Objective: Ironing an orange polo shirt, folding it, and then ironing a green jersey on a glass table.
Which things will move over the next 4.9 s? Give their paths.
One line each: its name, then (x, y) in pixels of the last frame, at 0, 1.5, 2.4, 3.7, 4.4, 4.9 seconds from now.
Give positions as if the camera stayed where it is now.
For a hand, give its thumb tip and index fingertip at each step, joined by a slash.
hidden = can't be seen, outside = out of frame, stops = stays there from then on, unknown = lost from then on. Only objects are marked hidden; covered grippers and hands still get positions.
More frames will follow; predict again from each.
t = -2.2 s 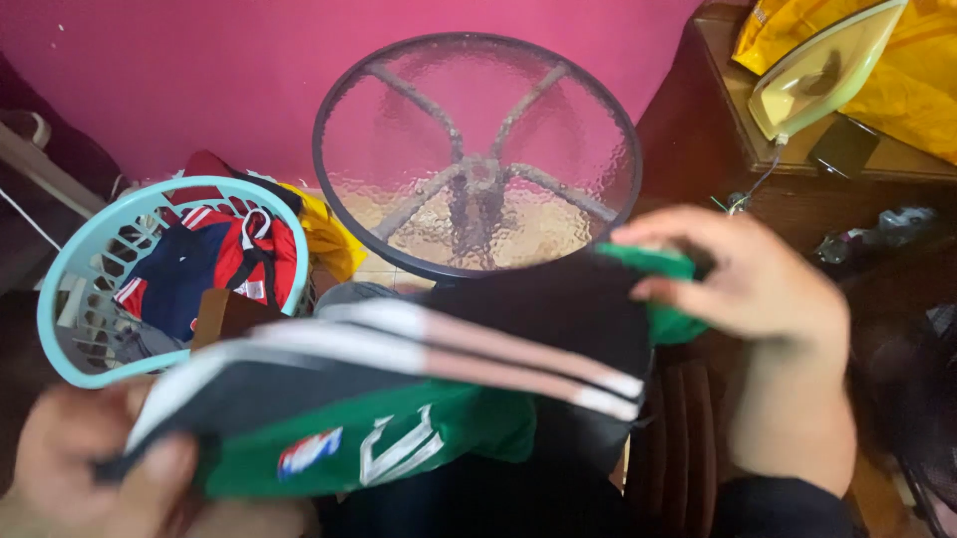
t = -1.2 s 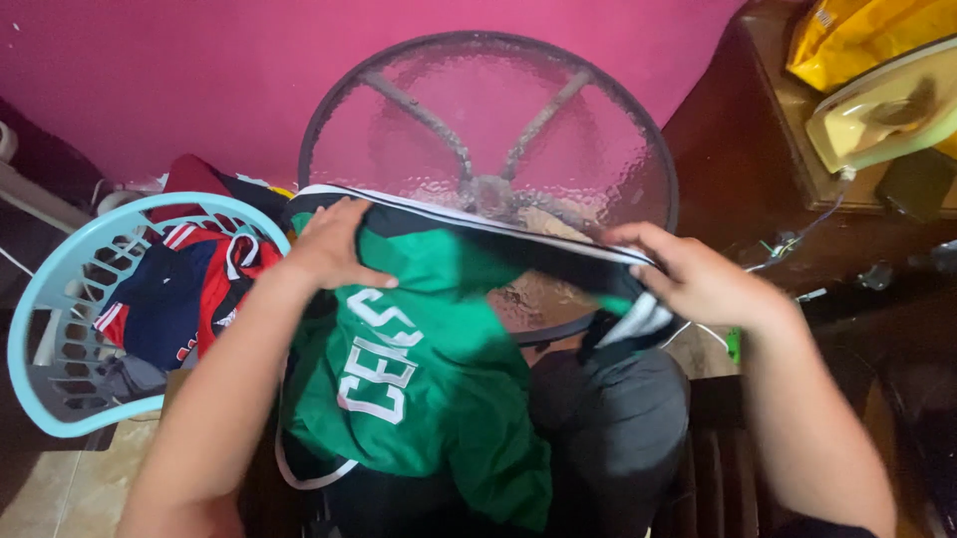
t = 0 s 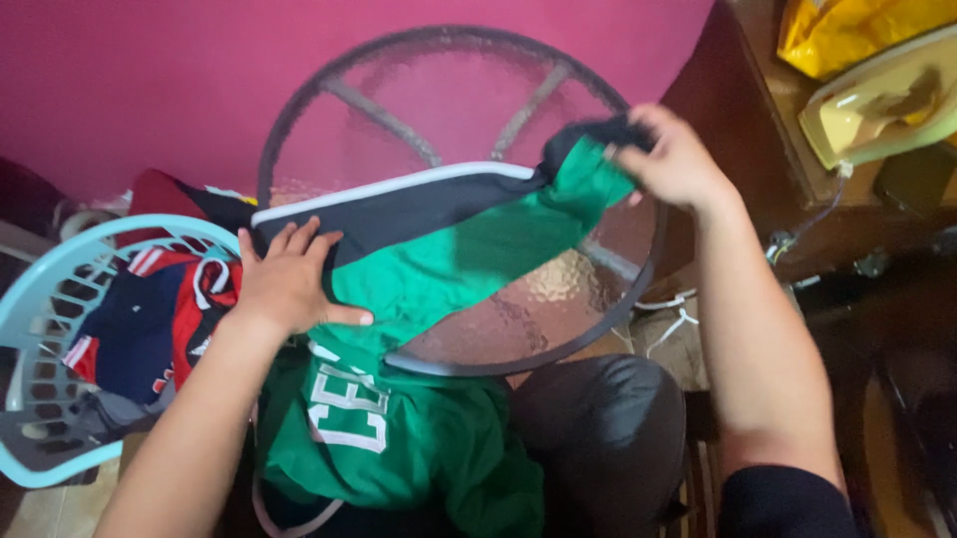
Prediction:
green Celtics jersey: (389, 336) (402, 314) (391, 315) (405, 313) (399, 323) (401, 322)
yellow clothes iron: (879, 105) (905, 82) (575, 144) (539, 158) (529, 163) (494, 205)
left hand: (374, 322)/(339, 236) (455, 265)/(410, 187) (449, 256)/(408, 196) stops
right hand: (618, 158)/(618, 126) (888, 114)/(916, 111) (594, 97)/(593, 99) (559, 195)/(576, 162) (550, 201)/(571, 167) (526, 246)/(542, 194)

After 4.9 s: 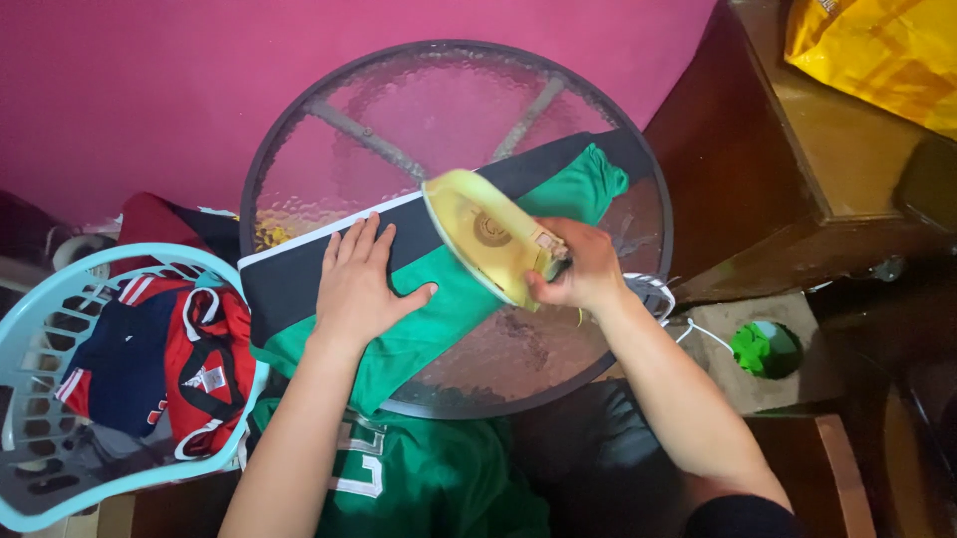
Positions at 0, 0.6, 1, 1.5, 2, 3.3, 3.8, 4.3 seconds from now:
green Celtics jersey: (392, 362) (391, 365) (391, 368) (391, 364) (391, 363) (355, 323) (358, 328) (389, 352)
yellow clothes iron: (487, 235) (488, 222) (492, 224) (480, 227) (483, 229) (483, 229) (527, 153) (516, 161)
left hand: (437, 290)/(393, 232) (435, 292)/(393, 232) (435, 292)/(392, 231) (436, 294)/(393, 231) (436, 293)/(394, 229) (493, 218)/(446, 158) (487, 207)/(456, 164) (399, 244)/(364, 204)
right hand: (522, 277)/(538, 221) (522, 264)/(540, 212) (523, 274)/(546, 220) (506, 282)/(526, 220) (581, 188)/(544, 181) (589, 141)/(605, 108) (545, 173)/(592, 115) (531, 178)/(570, 149)

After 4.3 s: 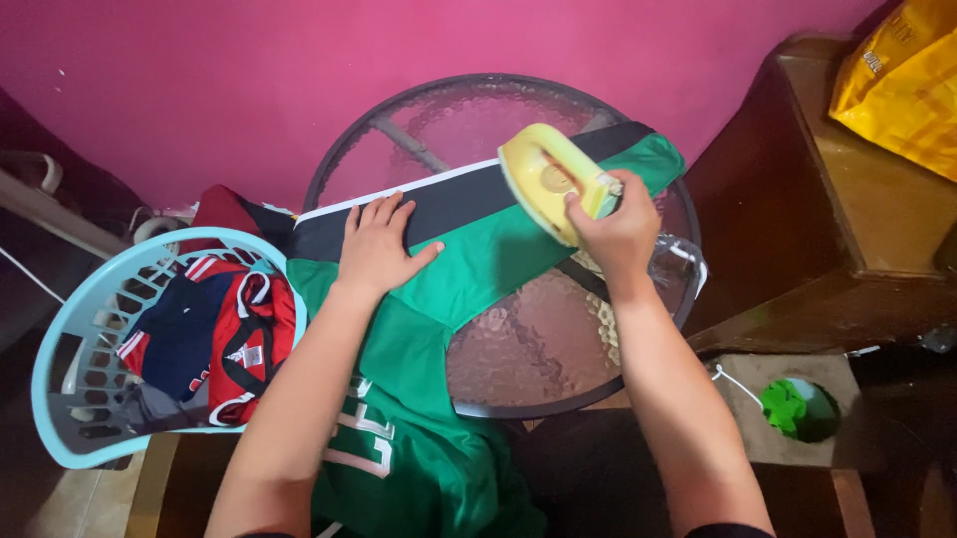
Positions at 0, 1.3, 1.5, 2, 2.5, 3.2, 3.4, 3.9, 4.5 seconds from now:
green Celtics jersey: (416, 344) (414, 344) (414, 343) (417, 342) (416, 343) (416, 344) (416, 345) (419, 346) (449, 334)
yellow clothes iron: (553, 182) (505, 204) (471, 220) (485, 212) (445, 249) (495, 206) (479, 221) (547, 228) (547, 228)
left hand: (437, 245)/(412, 207) (440, 244)/(405, 204) (428, 240)/(404, 204) (406, 234)/(396, 198) (392, 220)/(388, 192) (403, 230)/(389, 198) (398, 228)/(391, 199) (405, 224)/(400, 203) (485, 208)/(480, 180)
right hand: (566, 198)/(604, 175) (528, 215)/(555, 197) (505, 249)/(521, 210) (514, 237)/(530, 204) (488, 279)/(494, 232) (494, 254)/(532, 209) (485, 269)/(520, 222) (563, 217)/(565, 193) (648, 210)/(654, 187)

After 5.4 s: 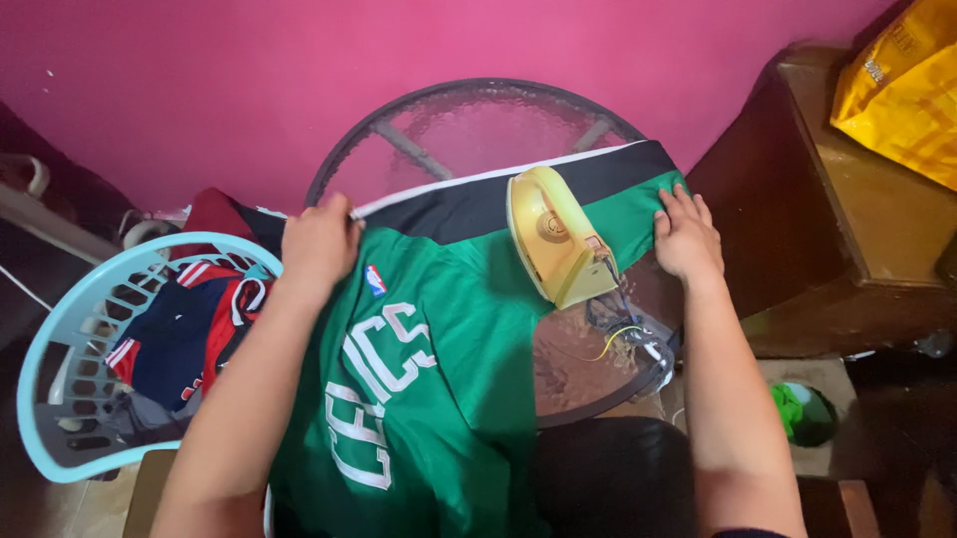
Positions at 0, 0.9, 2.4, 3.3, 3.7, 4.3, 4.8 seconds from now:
yellow clothes iron: (556, 235) (556, 235) (486, 216) (403, 230) (432, 234) (521, 278) (560, 241)
left hand: (360, 226)/(347, 213) (403, 250)/(365, 204) (387, 307)/(355, 233) (380, 313)/(349, 235) (378, 313)/(346, 233) (377, 316)/(346, 234) (374, 320)/(346, 235)
right hand: (658, 213)/(662, 194) (666, 213)/(663, 194) (499, 247)/(526, 217) (426, 256)/(449, 220) (455, 261)/(476, 225) (559, 307)/(578, 267) (582, 268)/(607, 240)

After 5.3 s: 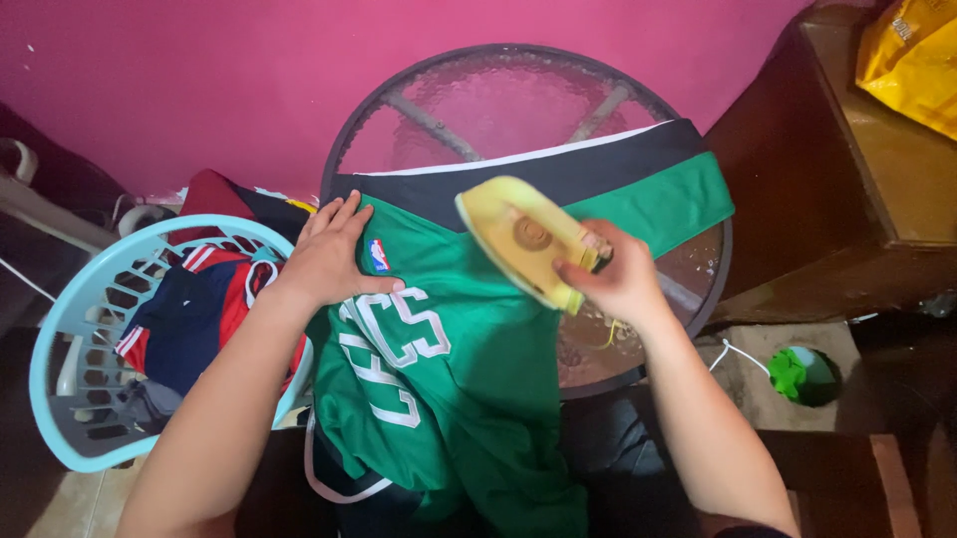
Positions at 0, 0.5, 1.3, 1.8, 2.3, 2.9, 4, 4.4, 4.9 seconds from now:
green Celtics jersey: (456, 321) (455, 324) (493, 287) (511, 277) (504, 271) (503, 272) (510, 265) (498, 273) (494, 280)
yellow clothes iron: (528, 241) (615, 151) (615, 151) (615, 151) (632, 161) (624, 159) (623, 164) (621, 166) (555, 192)
left hand: (403, 291)/(368, 212) (409, 286)/(368, 213) (486, 221)/(458, 168) (477, 184)/(468, 144) (356, 207)/(329, 183) (406, 162)/(402, 143) (473, 371)/(474, 308) (439, 370)/(443, 320) (453, 375)/(455, 326)
right hand: (559, 271)/(572, 232) (621, 231)/(593, 203) (677, 160)/(677, 154) (702, 148)/(703, 135) (655, 171)/(689, 130) (636, 186)/(688, 139) (645, 177)/(697, 139) (652, 183)/(697, 155) (593, 202)/(630, 171)

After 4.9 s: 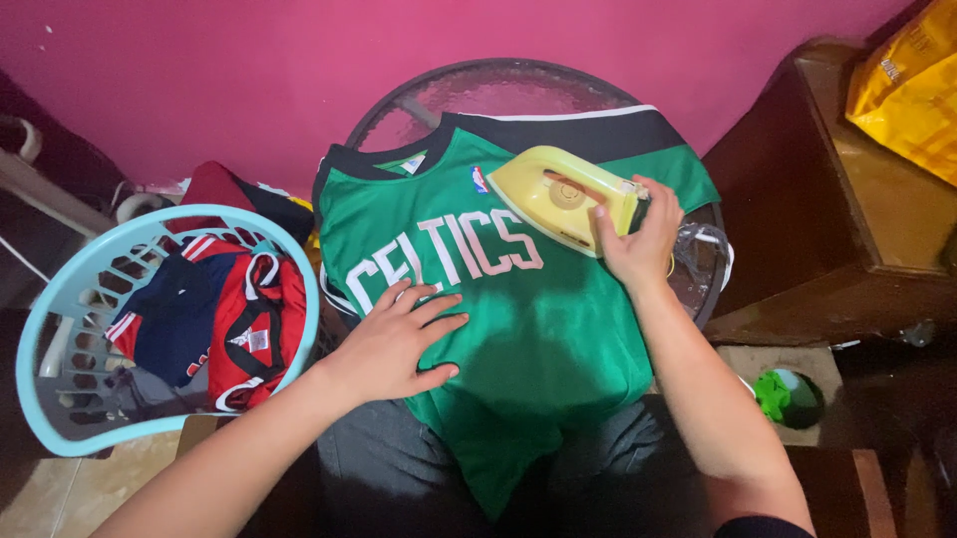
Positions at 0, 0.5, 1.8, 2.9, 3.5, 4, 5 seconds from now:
green Celtics jersey: (501, 281) (501, 282) (487, 280) (484, 280) (493, 270) (495, 229) (499, 236)
yellow clothes iron: (565, 199) (537, 182) (550, 295) (532, 321) stops
left hand: (457, 371)/(460, 324) (456, 372)/(460, 317) (454, 367)/(461, 314) (429, 289)/(424, 257) (361, 170)/(350, 152) (367, 120)/(369, 111) (491, 303)/(468, 237)
right hand: (599, 211)/(637, 183) (564, 216)/(592, 172) (574, 355)/(606, 297) (625, 248)/(617, 234) (596, 208)/(614, 181) (593, 155)/(609, 133) (607, 212)/(587, 201)

